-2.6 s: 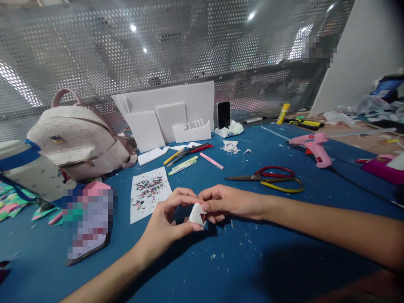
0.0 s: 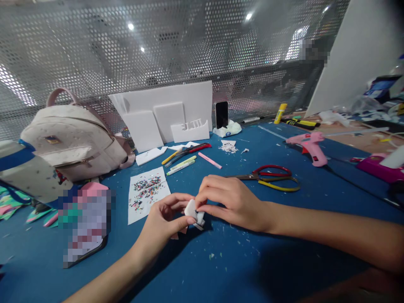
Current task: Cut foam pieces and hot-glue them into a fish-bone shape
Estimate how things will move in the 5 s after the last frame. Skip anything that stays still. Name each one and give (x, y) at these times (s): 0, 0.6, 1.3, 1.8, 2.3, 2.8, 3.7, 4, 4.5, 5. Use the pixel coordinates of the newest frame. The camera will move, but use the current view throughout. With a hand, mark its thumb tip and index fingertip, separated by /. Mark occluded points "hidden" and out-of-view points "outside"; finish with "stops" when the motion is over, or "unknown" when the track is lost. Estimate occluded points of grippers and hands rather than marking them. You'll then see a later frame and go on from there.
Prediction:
fish-head foam piece with notch: (191, 210) (190, 210) (187, 205) (185, 202) (186, 202) (191, 207) (184, 198) (177, 192) stops
left hand: (199, 216)/(193, 202) (198, 216)/(194, 203) (194, 210)/(189, 199) (189, 203)/(190, 196) (185, 201)/(194, 200) (184, 203)/(201, 210) (183, 202)/(189, 197) (178, 194)/(180, 190) (181, 195)/(182, 192) (181, 196)/(182, 192)
right hand: (198, 207)/(196, 207) (198, 204)/(197, 207) (198, 201)/(197, 201) (199, 196)/(199, 198) (201, 199)/(200, 199) (204, 197)/(205, 201) (227, 147)/(226, 142) (215, 198)/(215, 195) (213, 221)/(214, 221) (213, 231)/(211, 232)

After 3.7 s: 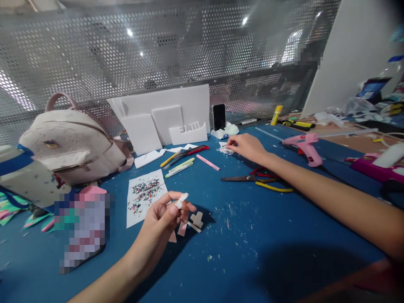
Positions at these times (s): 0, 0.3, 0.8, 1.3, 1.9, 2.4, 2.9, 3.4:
fish-head foam piece with notch: (181, 200) (175, 194) (176, 196) (177, 196) (176, 196) (180, 200) (187, 199) (215, 200)
left hand: (180, 204)/(186, 199) (176, 196)/(178, 193) (178, 197)/(179, 194) (178, 198)/(180, 194) (178, 199)/(179, 194) (183, 203)/(180, 195) (185, 197)/(183, 208) (174, 241)/(177, 218)
right hand: (225, 149)/(224, 144) (213, 200)/(213, 197) (210, 223)/(212, 222) (211, 233)/(209, 234) (213, 267)/(211, 266) (228, 146)/(226, 140) (187, 207)/(186, 201) (215, 199)/(213, 196)

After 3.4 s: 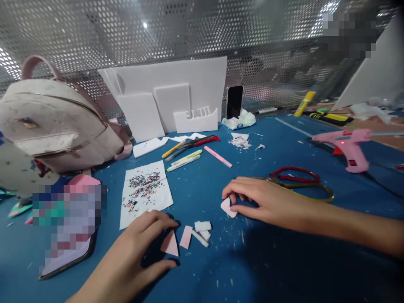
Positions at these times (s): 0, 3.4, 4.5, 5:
right hand: (229, 207)/(225, 201) (219, 234)/(200, 230) (204, 239)/(196, 231) (206, 243)/(203, 229)

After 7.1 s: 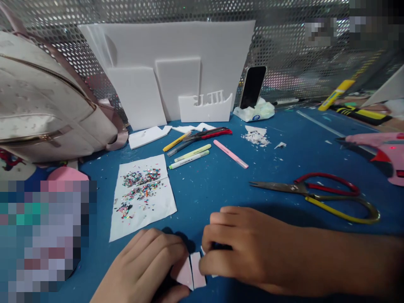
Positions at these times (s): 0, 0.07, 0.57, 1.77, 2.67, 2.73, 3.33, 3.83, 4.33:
medium pink foam strip: hidden hidden (226, 239) hidden (220, 257) (220, 258) (221, 248) (221, 262) (221, 262)
right hand: (225, 272)/(207, 269) (223, 281)/(201, 256) (224, 285)/(212, 234) (224, 252)/(228, 264) (227, 281)/(208, 253) (226, 280)/(210, 254) (221, 265)/(214, 247) (224, 290)/(216, 242) (234, 247)/(226, 227)

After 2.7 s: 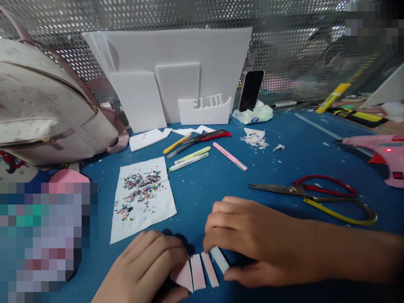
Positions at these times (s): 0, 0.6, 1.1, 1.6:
medium pink foam strip: (220, 259) (220, 250) (221, 264) (221, 264)
right hand: (226, 281)/(209, 256) (220, 266)/(213, 249) (223, 291)/(216, 243) (233, 248)/(225, 229)

